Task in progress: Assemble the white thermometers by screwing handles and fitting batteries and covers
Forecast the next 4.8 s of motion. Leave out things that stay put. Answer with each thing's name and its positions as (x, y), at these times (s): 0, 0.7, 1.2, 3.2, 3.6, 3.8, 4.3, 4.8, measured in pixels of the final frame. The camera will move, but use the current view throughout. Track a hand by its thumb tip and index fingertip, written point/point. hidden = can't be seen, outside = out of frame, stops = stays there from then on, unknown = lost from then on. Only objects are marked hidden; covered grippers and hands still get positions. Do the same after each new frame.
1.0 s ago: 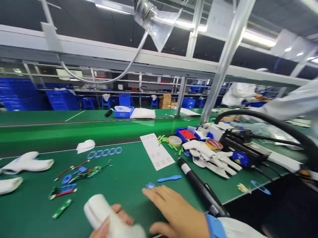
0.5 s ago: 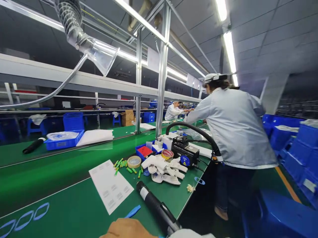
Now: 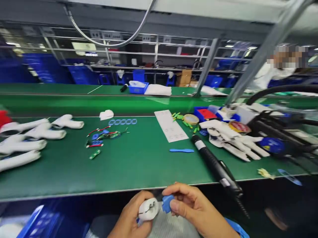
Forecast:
white thermometer gun: hidden (154, 210) (162, 197) hidden (151, 157) (152, 160) (150, 161) (149, 162)
blue battery cover: (167, 203) (158, 204) (182, 186) hidden (174, 159) (170, 162) stops
black electric screwdriver: (217, 167) (217, 167) (217, 167) (217, 167) (213, 165) (214, 168) (246, 125) (200, 121)
right hand: (169, 204)/(163, 195) (153, 214)/(147, 199) (171, 203)/(165, 180) (144, 172)/(142, 153) (217, 159)/(206, 152) (233, 161)/(204, 159) (274, 115)/(245, 107) (207, 110)/(180, 111)

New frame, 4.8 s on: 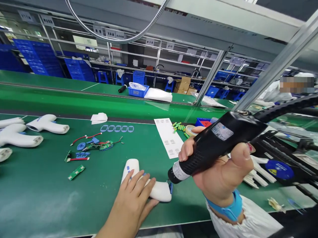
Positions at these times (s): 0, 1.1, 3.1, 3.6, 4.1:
white thermometer gun: (146, 186) (146, 185) hidden outside outside
blue battery cover: (171, 188) (171, 189) hidden (147, 215) (132, 197)
black electric screwdriver: (215, 144) (189, 149) hidden (234, 194) (234, 194)
pair of green batteries: hidden hidden (170, 141) (162, 201) (154, 202)
right hand: (245, 143)/(197, 133) (209, 149)/(172, 143) (163, 147)/(162, 138) (159, 195)/(156, 179) (150, 199)/(153, 185)

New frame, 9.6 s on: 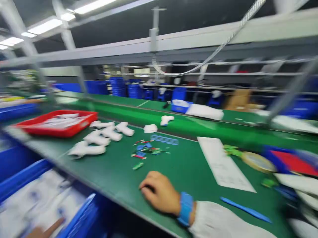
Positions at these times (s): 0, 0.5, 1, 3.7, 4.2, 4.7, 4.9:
white thermometer gun: hidden hidden (120, 174) hidden hidden (200, 193) (196, 193)

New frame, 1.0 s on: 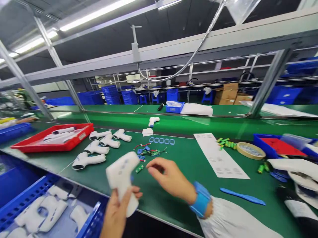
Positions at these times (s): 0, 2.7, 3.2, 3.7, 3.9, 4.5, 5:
white thermometer gun: (123, 180) hidden hidden (199, 187) (196, 187) stops
black electric screwdriver: (299, 213) (299, 213) outside outside outside (309, 174) (269, 169)
right hand: (151, 171)/(147, 172) (236, 159)/(234, 154) outside/(298, 212) outside outside outside/(278, 154) (312, 173)/(248, 156)

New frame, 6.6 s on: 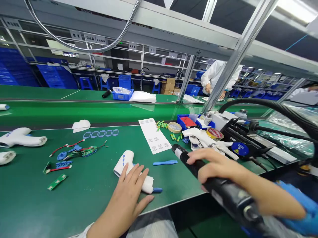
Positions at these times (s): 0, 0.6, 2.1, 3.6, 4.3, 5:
white thermometer gun: (132, 172) (131, 172) (126, 169) (137, 111) (126, 127) (124, 126)
blue battery cover: (158, 190) (157, 190) (153, 174) (155, 179) stops
black electric screwdriver: (218, 184) (198, 171) (178, 153) stops
left hand: (151, 192)/(149, 172) (151, 194)/(152, 174) (150, 182)/(147, 173) (122, 179)/(126, 176) (126, 181)/(131, 183) (125, 181)/(129, 182)
right hand: (203, 184)/(198, 179) (193, 166)/(183, 164) (153, 171)/(152, 176) (141, 119)/(142, 106) (134, 122)/(131, 113) (135, 126)/(131, 115)

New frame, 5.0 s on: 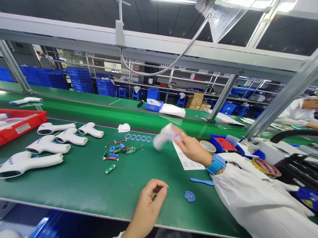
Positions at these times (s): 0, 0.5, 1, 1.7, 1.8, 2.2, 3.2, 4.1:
white thermometer gun: (166, 136) (166, 143) (168, 156) (160, 155) (161, 154) (160, 148) (167, 132) hidden
left hand: (166, 186)/(167, 189) (159, 170)/(153, 156) (170, 177)/(162, 162) (157, 174)/(157, 162) (153, 170)/(153, 157) (154, 167)/(149, 153) (152, 168)/(153, 166) unknown
right hand: (177, 137)/(172, 127) (175, 144)/(171, 133) (161, 172)/(158, 161) (171, 172)/(166, 148) (175, 159)/(172, 141) (170, 144)/(169, 133) (176, 138)/(173, 129) (193, 197)/(184, 193)

